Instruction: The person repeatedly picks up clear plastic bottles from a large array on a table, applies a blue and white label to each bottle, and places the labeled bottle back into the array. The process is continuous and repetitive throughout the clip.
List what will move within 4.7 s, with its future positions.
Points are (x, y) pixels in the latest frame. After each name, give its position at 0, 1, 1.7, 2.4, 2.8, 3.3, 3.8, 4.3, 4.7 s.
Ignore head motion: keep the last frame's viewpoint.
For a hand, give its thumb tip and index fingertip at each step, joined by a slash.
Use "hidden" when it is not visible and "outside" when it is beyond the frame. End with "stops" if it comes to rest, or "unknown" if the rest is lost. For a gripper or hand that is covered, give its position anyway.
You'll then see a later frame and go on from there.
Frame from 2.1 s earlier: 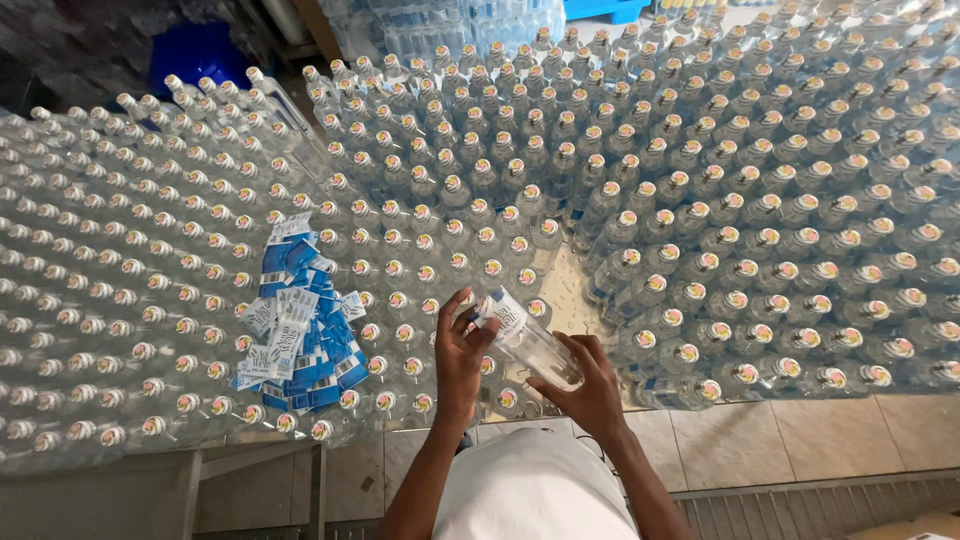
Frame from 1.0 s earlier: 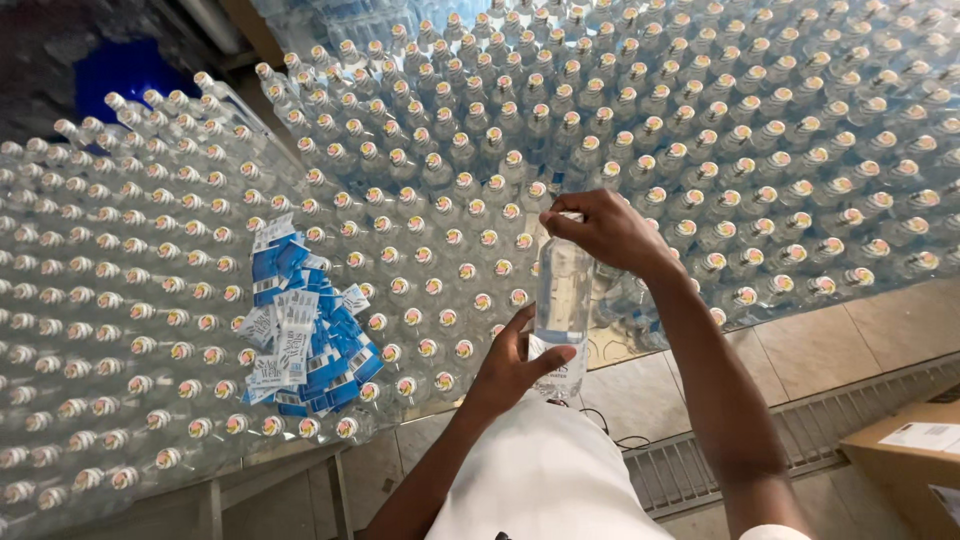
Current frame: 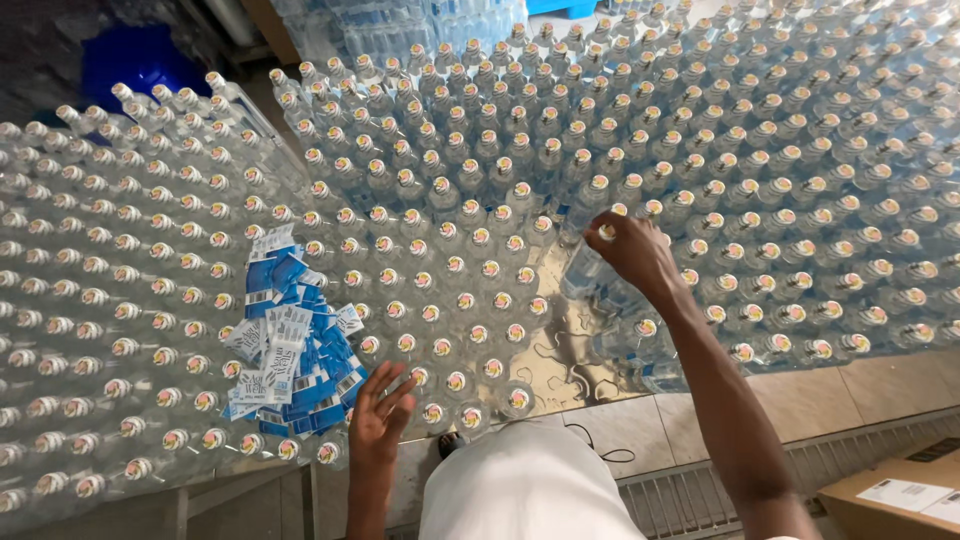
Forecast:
clear plastic bottle: hidden hidden (575, 245) (532, 348) (532, 356) (525, 363) (516, 371) stops
blue and white label: hidden (264, 369) (329, 352) (464, 312) (462, 320) (469, 337) (461, 341) (472, 348) (499, 346)
left hand: (410, 402)/(389, 365) (287, 382)/(247, 371) (331, 370)/(310, 355) (455, 317)/(454, 322) (458, 325)/(455, 338) (445, 323)/(456, 354) (443, 314)/(472, 324) (458, 306)/(487, 350) (500, 349)/(456, 323)
right hand: (588, 232)/(592, 234) (564, 297)/(564, 287) (586, 230)/(593, 218) (500, 333)/(512, 261) (502, 343)/(510, 265) (512, 339)/(510, 272) (496, 359)/(501, 283) (490, 362)/(502, 282) (499, 369)/(530, 279)

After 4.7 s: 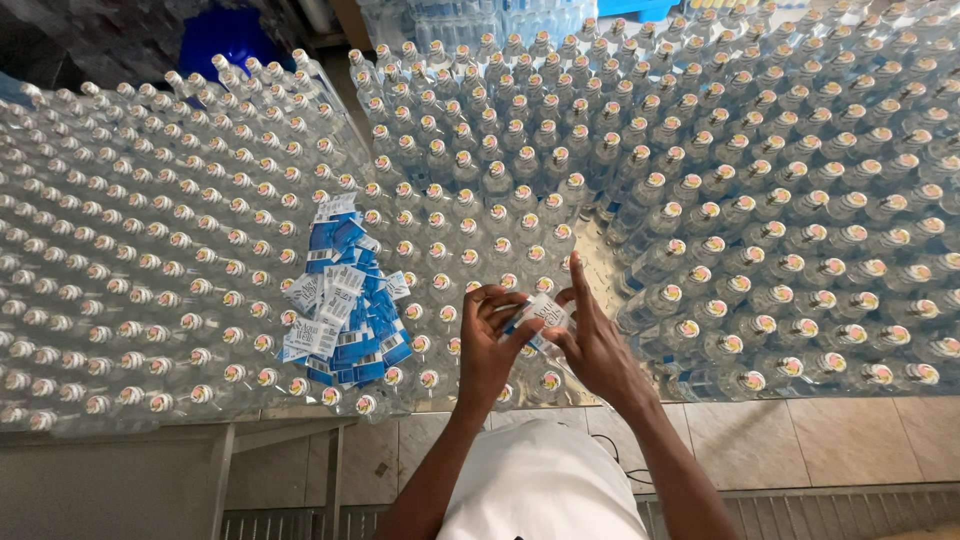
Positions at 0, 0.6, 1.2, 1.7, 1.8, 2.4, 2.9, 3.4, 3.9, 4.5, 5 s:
clear plastic bottle: (558, 342) (562, 337) (545, 336) (567, 336) (574, 331) (597, 321) (653, 218) (610, 205) (572, 205) hidden hidden
blue and white label: (542, 318) (556, 322) (544, 333) (563, 353) (569, 360) (577, 369) (643, 243) hidden hidden hidden hidden
left hand: (542, 321)/(502, 293) (574, 354)/(541, 307) (547, 361)/(507, 289) (568, 369)/(578, 335) (570, 375)/(578, 346) (580, 383)/(589, 354) (480, 369)/(460, 307) (355, 383)/(333, 353) (330, 327)/(307, 309) (309, 347)/(286, 329) (309, 335)/(288, 319)
right hand: (541, 336)/(579, 258) (578, 311)/(588, 258) (544, 359)/(558, 285) (578, 260)/(560, 271) (583, 251)/(565, 263) (623, 234)/(599, 248) (653, 164)/(683, 155) (603, 182)/(622, 168) (561, 184)/(577, 171) (592, 239)/(605, 236) (580, 275)/(611, 244)

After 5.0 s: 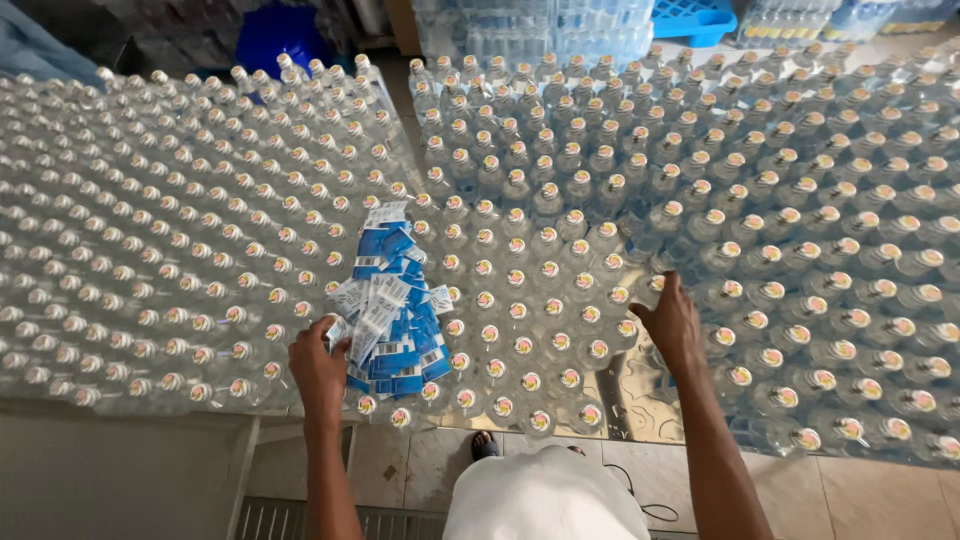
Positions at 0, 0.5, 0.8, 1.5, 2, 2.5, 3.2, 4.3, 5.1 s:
clear plastic bottle: (645, 295) (673, 288) (723, 289) (544, 371) (535, 374) (542, 396) (534, 363) (692, 363) (670, 250)
blue and white label: (339, 328) (333, 331) (329, 324) (464, 313) (512, 350) (534, 389) (552, 400) (691, 404) hidden
left hand: (349, 341)/(330, 323) (310, 328)/(298, 321) (311, 320)/(310, 327) (447, 309)/(448, 325) (505, 351)/(482, 319) (528, 369)/(508, 311) (498, 291)/(495, 254) (736, 336)/(710, 246) (355, 367)/(342, 347)
right hand: (629, 308)/(664, 279) (656, 300)/(698, 295) (716, 295)/(759, 290) (539, 390)/(541, 333) (519, 398)/(560, 311) (530, 402)/(578, 313) (553, 407)/(564, 331) (678, 379)/(741, 267) (659, 257)/(680, 232)

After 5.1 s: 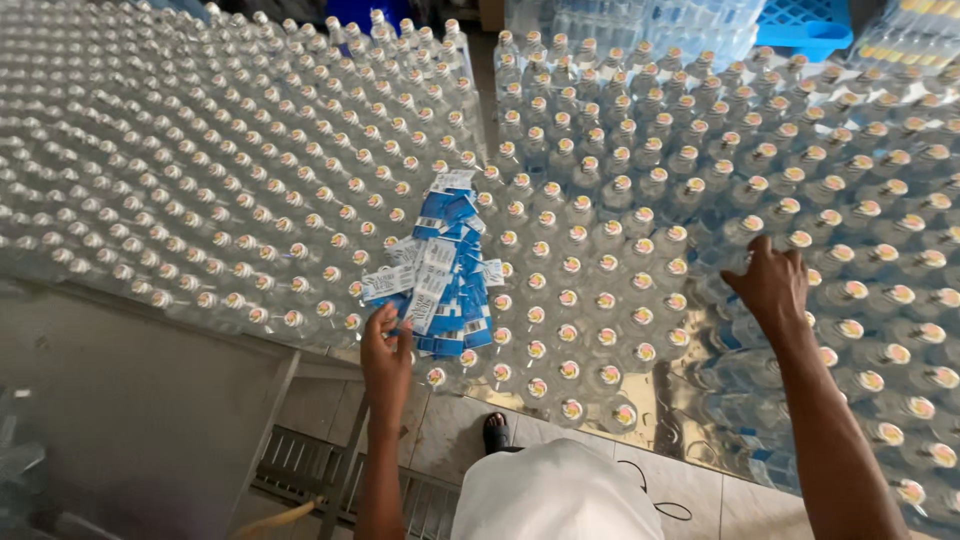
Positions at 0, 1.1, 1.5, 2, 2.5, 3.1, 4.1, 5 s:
clear plastic bottle: (670, 343) (676, 356) (718, 395) (696, 390) (673, 377) (608, 360) (740, 415) (762, 316)
blue and white label: hidden (425, 297) (532, 299) (628, 335) (646, 378) (598, 391) (687, 417) hidden
left hand: (403, 324)/(393, 304) (422, 300)/(407, 282) (526, 306)/(512, 313) (624, 341)/(601, 343) (658, 407)/(634, 352) (606, 334)/(589, 274) (726, 446)/(667, 301) (429, 328)/(399, 305)
right hand: (724, 275)/(753, 253) (649, 367)/(673, 347) (672, 412)/(717, 376) (652, 416)/(682, 365) (633, 419)/(694, 342) (574, 412)/(629, 340) (704, 445)/(739, 381) (746, 298)/(770, 292)

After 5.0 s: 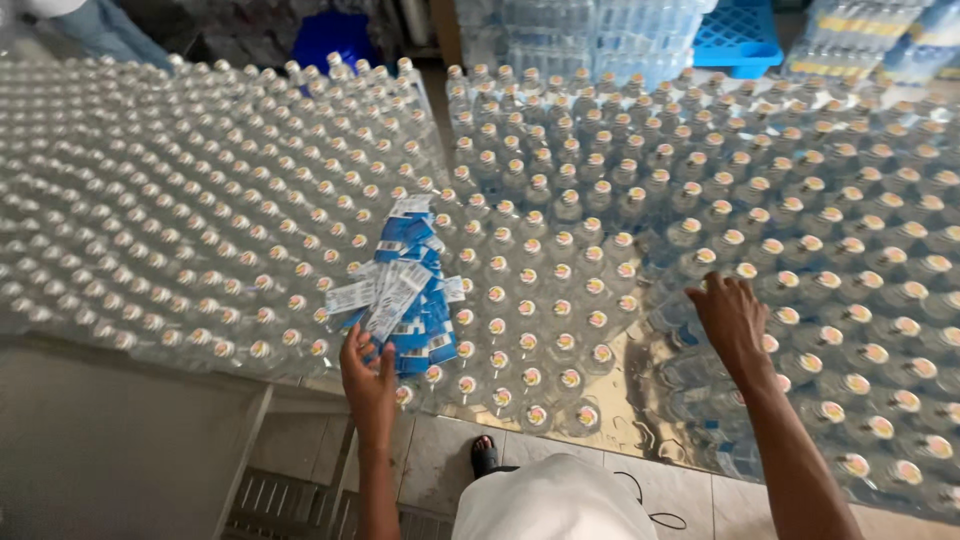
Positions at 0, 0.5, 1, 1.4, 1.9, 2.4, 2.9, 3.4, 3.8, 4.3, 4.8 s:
clear plastic bottle: (583, 417) (583, 417) (576, 421) (629, 424) (589, 382) (602, 368) (593, 370) (565, 366) (576, 383) (670, 443) (679, 347)
blue and white label: hidden (394, 290) (405, 275) (491, 313) (566, 335) (595, 365) (597, 404) (578, 411) (587, 434) hidden hidden
left hand: (387, 345)/(357, 325) (396, 306)/(376, 303) (386, 287)/(370, 290) (491, 303)/(483, 299) (552, 331)/(543, 334) (597, 379)/(576, 342) (599, 356)/(579, 313) (559, 332)/(547, 295) (587, 368)/(573, 317) (673, 483)/(672, 381) (454, 360)/(427, 320)
right hand: (687, 293)/(708, 286) (638, 360)/(644, 341) (553, 432)/(580, 404) (601, 443)/(642, 416) (582, 421)/(612, 378) (588, 419)/(635, 360) (587, 418)/(611, 351) (564, 427)/(600, 363) (582, 448)/(623, 383) (656, 448)/(667, 428) (683, 330)/(696, 322)

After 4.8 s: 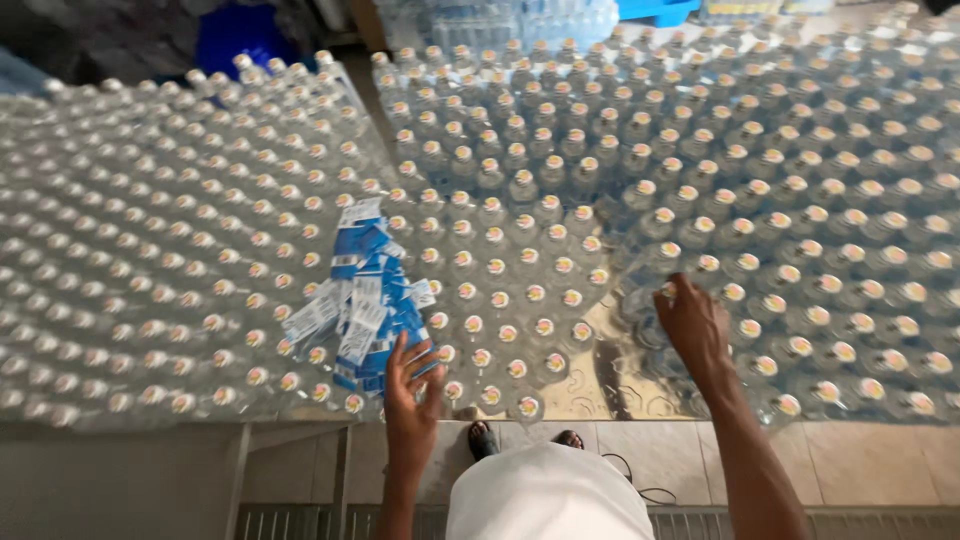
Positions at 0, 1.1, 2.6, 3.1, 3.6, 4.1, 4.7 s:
clear plastic bottle: (578, 339) (587, 344) (555, 361) (512, 352) (503, 359) (662, 424) (724, 397)
blue and white label: hidden (396, 311) (564, 380) (534, 391) (528, 401) hidden hidden
left hand: (439, 371)/(402, 334) (383, 321)/(368, 320) (556, 349)/(541, 311) (498, 320)/(496, 287) (494, 319)/(489, 286) (669, 457)/(652, 342) (437, 351)/(409, 320)
right hand: (658, 294)/(668, 284) (572, 365)/(596, 335) (548, 403)/(585, 319) (522, 407)/(548, 335) (513, 415)/(547, 348) (631, 425)/(646, 394) (720, 396)/(732, 381)

